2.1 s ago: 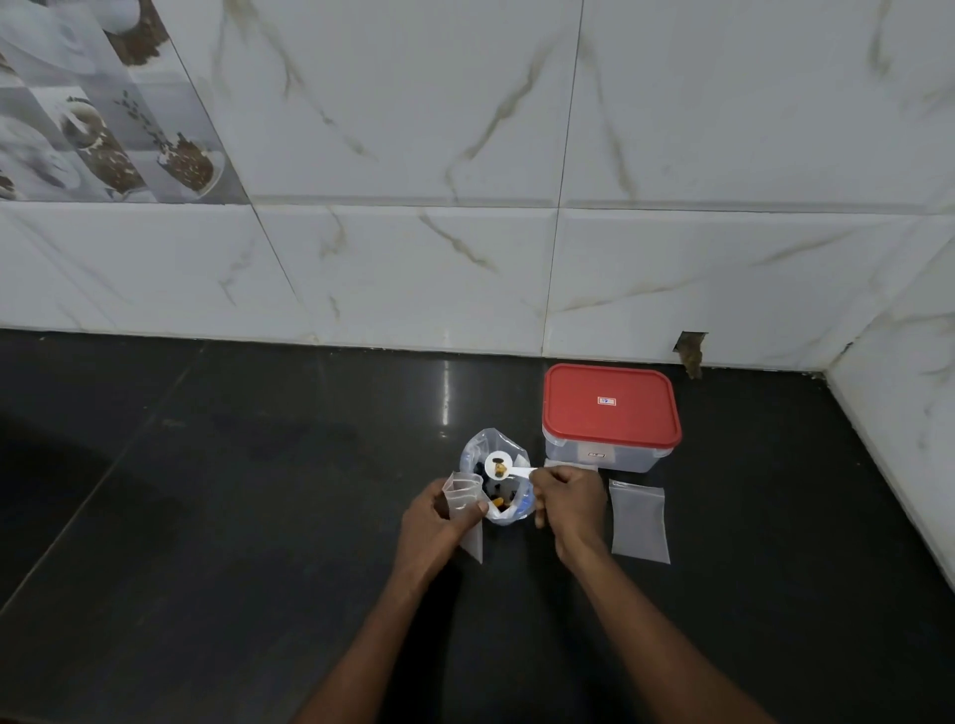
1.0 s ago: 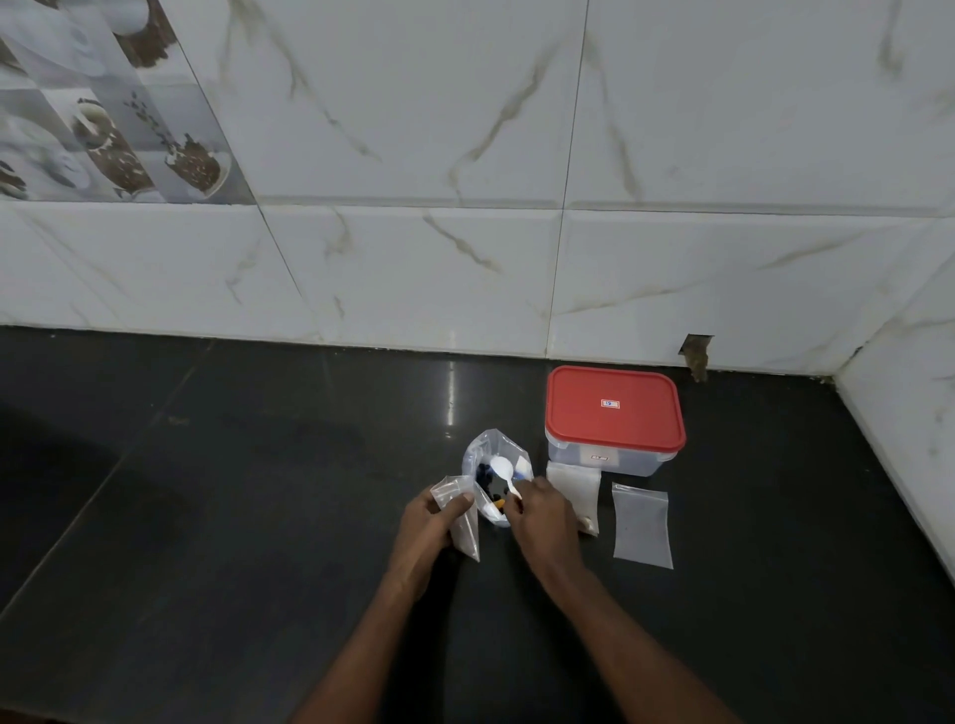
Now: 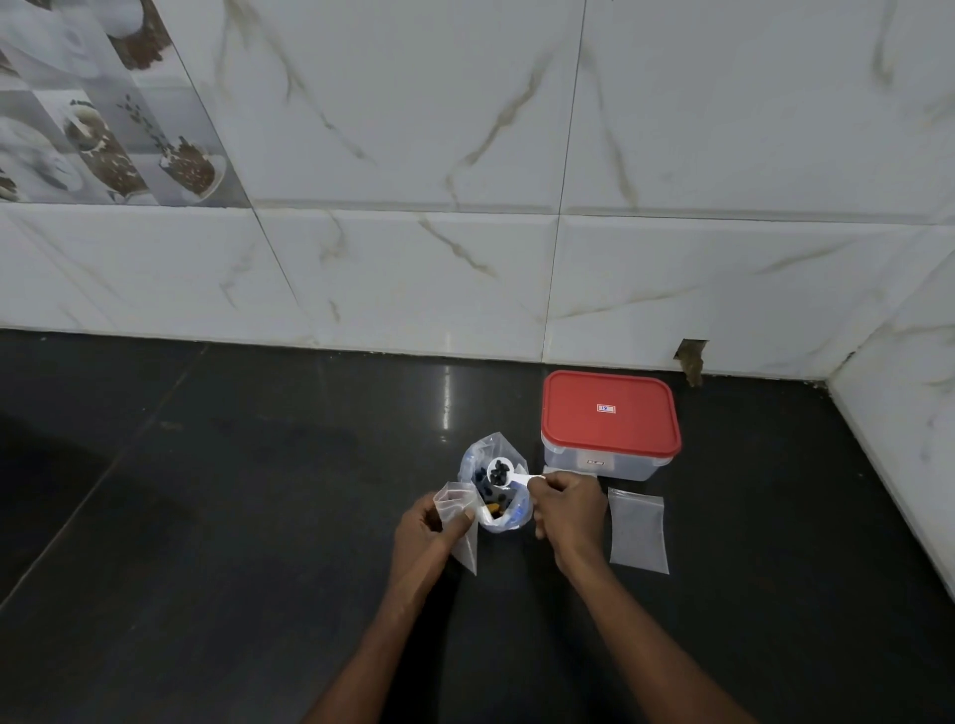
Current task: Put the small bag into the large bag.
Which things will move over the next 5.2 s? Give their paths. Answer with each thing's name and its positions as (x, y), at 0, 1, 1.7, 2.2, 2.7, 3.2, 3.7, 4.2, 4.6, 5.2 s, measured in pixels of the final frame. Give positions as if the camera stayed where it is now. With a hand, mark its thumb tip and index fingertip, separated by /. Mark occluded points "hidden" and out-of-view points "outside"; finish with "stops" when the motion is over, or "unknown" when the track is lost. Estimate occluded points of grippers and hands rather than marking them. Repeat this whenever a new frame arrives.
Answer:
white plastic measuring spoon: (512, 475) (514, 480) (503, 497) (506, 468) (489, 485) (509, 490) stops
small clear zip bag: (460, 521) (463, 520) (471, 526) (475, 519) (474, 520) (475, 522) (520, 526) (556, 539) (576, 561) (597, 563)
left hand: (473, 513)/(465, 494) (476, 514)/(467, 493) (477, 517)/(486, 511) (489, 514)/(481, 496) (489, 513)/(478, 493) (491, 516)/(478, 495) (529, 534)/(519, 505) (550, 527)/(547, 537) (564, 534)/(561, 534) (572, 540)/(577, 543)
right hand: (534, 482)/(528, 494) (528, 496)/(525, 501) (517, 501)/(510, 510) (533, 485)/(533, 502) (515, 529)/(509, 510) (528, 489)/(543, 488) (543, 508)/(535, 496) (571, 510)/(574, 508) (576, 530)/(573, 530) (584, 531)/(581, 526)

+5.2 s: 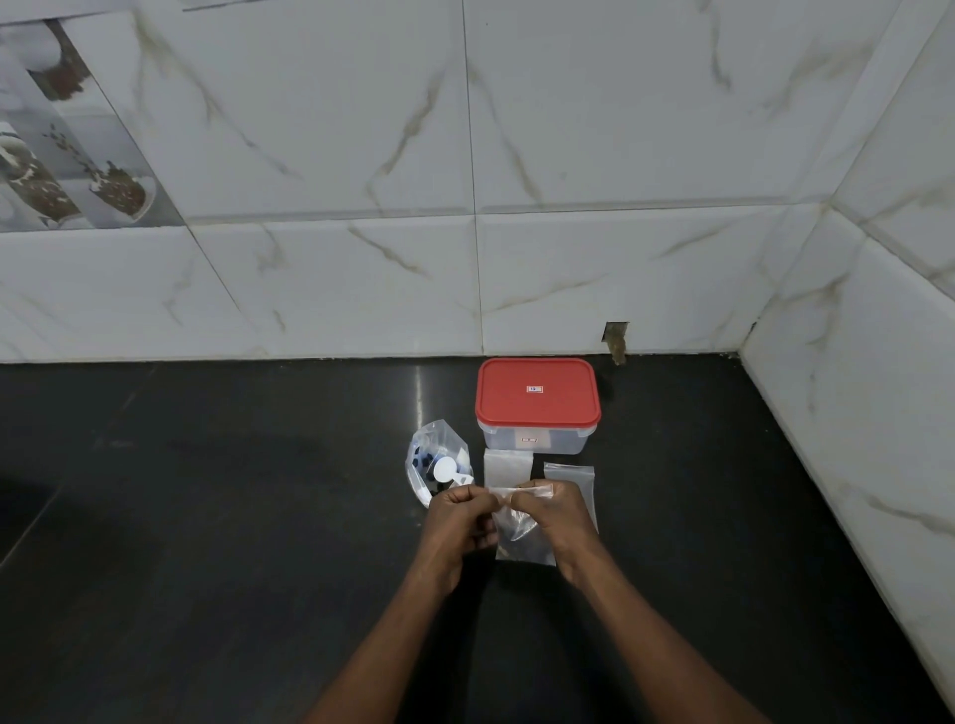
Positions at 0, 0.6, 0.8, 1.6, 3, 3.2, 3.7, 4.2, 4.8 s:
small clear zip bag: (522, 524) (494, 509) (479, 511) (447, 557) (442, 510) (490, 474) (465, 462) (454, 461) (454, 461)
small clear zip bag: (576, 491) (576, 491) (576, 491) (576, 491) (576, 491) (576, 491) (576, 491) (563, 498) (519, 483)
left hand: (500, 506)/(503, 507) (485, 500)/(486, 506) (481, 501)/(483, 506) (485, 512)/(486, 513) (476, 510)/(476, 501) (466, 488)/(460, 477) (422, 497)/(421, 490) (445, 498)/(448, 493) (501, 473)/(505, 475)
right hand: (509, 497)/(508, 493) (498, 494)/(502, 495) (495, 494)/(496, 492) (494, 507)/(488, 510) (502, 524)/(497, 512) (540, 503)/(534, 503) (518, 477)/(525, 491) (573, 493)/(586, 480) (519, 493)/(521, 482)

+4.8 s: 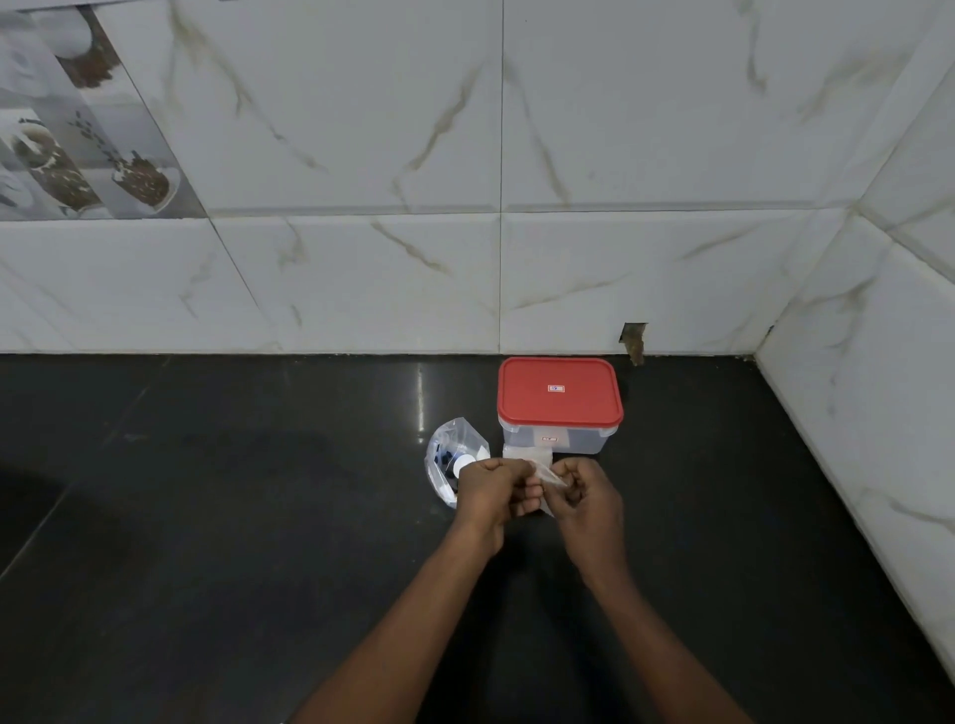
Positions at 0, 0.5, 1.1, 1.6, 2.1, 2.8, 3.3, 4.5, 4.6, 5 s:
white plastic measuring spoon: (464, 464) (464, 464) (464, 464) (464, 464) (464, 464) (463, 455) (467, 462) (452, 449) stops
small clear zip bag: (548, 482) (546, 487) (489, 456) (450, 457) (406, 459) (434, 511) (446, 501) (443, 484) stops
left hand: (528, 471)/(531, 474) (527, 474)/(532, 470) (518, 480)/(503, 428) (482, 475)/(454, 421) (430, 464)/(415, 435) (443, 495)/(440, 488) (457, 487)/(452, 479) (463, 480)/(447, 462) stops
right hand: (546, 492)/(549, 480) (554, 472)/(549, 461) (507, 437)/(500, 437) (462, 442)/(464, 438) (496, 454)/(514, 469) (488, 474)/(482, 464) (485, 465)/(487, 479) (484, 486)/(478, 470) (484, 486)/(477, 469) (486, 473)/(480, 463)

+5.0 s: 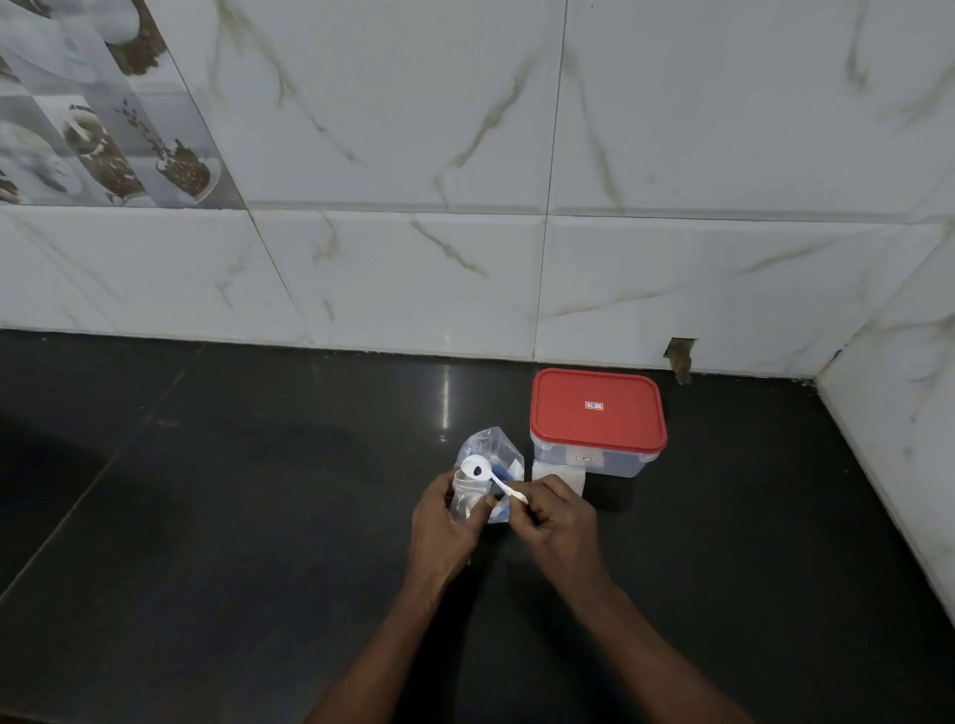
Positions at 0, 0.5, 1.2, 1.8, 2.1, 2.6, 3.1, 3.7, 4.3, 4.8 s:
white plastic measuring spoon: (488, 475) (479, 481) (507, 472) (487, 491) (498, 490) (509, 466) (471, 496) (507, 474) (510, 485) (515, 485)
small clear zip bag: (470, 503) (468, 510) (454, 527) (467, 532) (477, 526) (466, 520) (467, 520) (467, 520) (493, 532) (491, 534)
left hand: (493, 499)/(476, 479) (496, 510)/(474, 487) (481, 517)/(466, 503) (478, 512)/(485, 506) (494, 507)/(491, 497) (496, 520)/(480, 496) (491, 523)/(479, 507) (501, 519)/(480, 505) (515, 525)/(506, 513) (518, 533)/(498, 511)
right hand: (515, 496)/(510, 485) (511, 515)/(504, 500) (521, 492)/(516, 484) (501, 500)/(499, 502) (520, 489)/(515, 496) (541, 474)/(531, 475) (503, 534)/(496, 517) (533, 497)/(527, 483) (519, 478)/(524, 481) (541, 477)/(538, 486)

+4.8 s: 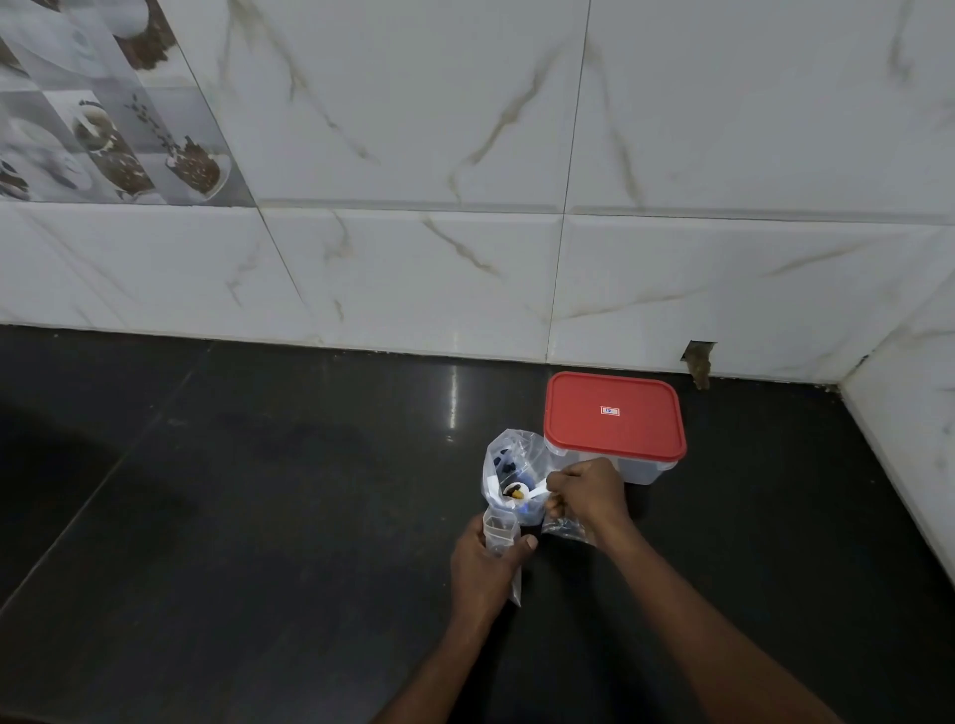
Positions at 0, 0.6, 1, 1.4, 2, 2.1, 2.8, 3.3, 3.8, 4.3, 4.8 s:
white plastic measuring spoon: (528, 493) (510, 484) (488, 513) (500, 509) (516, 494) stops
small clear zip bag: (503, 543) (477, 520) (479, 528) (484, 531) (483, 528) (496, 524) (572, 551) (598, 557) (599, 550) (580, 562) (589, 576)
left hand: (531, 542)/(510, 519) (513, 519)/(494, 512) (507, 532)/(490, 522) (520, 530)/(495, 520) (528, 530)/(496, 517) (535, 519)/(505, 511) (565, 546)/(562, 527) (588, 540)/(587, 543) (577, 533)/(574, 530) (552, 527)/(555, 530) (569, 544)/(573, 546)
right hand: (555, 485)/(552, 494) (545, 491)/(532, 494) (519, 555)/(510, 540) (535, 541)/(529, 525) (534, 488)/(545, 486) (533, 501)/(542, 488) (603, 525)/(593, 498) (602, 547)/(602, 527) (601, 521)/(598, 516) (569, 530)/(569, 529) (578, 540)/(578, 552)

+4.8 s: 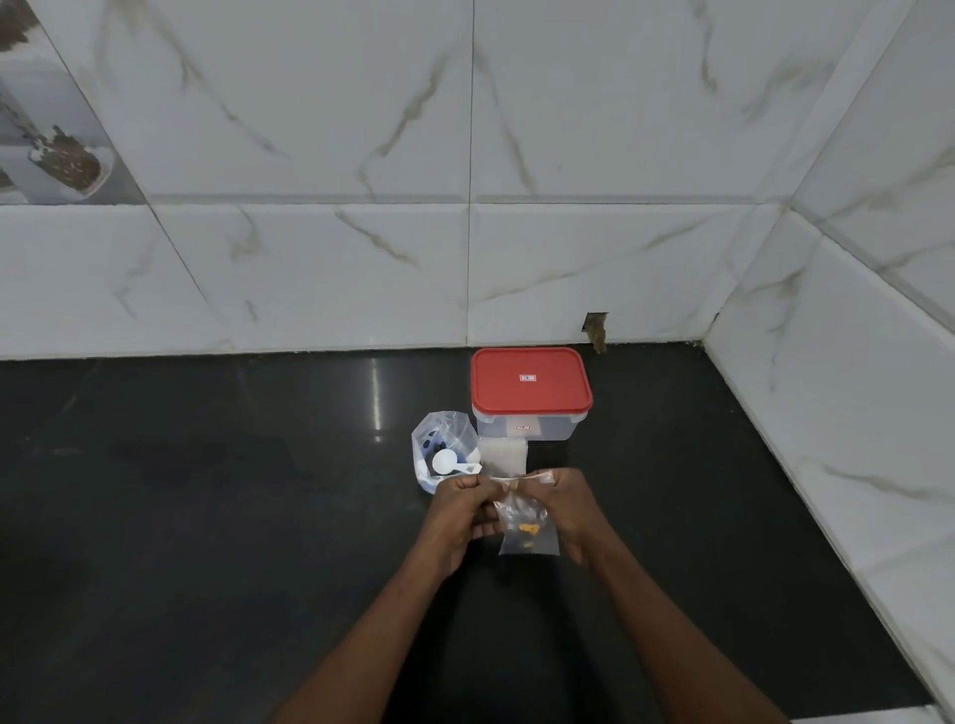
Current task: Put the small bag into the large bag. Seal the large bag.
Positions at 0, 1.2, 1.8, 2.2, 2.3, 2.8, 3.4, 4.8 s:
white plastic measuring spoon: (452, 464) (452, 464) (452, 464) (452, 464) (452, 464) (452, 464) (452, 464) (560, 467)
small clear zip bag: (525, 515) (544, 499) (536, 499) (539, 500) (543, 500) (549, 467) (507, 458) (507, 462)
left hand: (505, 493)/(509, 493) (532, 479)/(534, 482) (528, 482)/(529, 488) (529, 482)/(531, 488) (534, 479)/(533, 483) (454, 439)/(450, 431) (432, 452)/(432, 472) (437, 453)/(430, 459)
right hand: (513, 486)/(513, 496) (540, 474)/(540, 484) (541, 478)/(541, 489) (545, 477)/(543, 480) (550, 473)/(546, 473) (557, 478)/(552, 477) (512, 448)/(526, 434) (569, 481)/(571, 500)

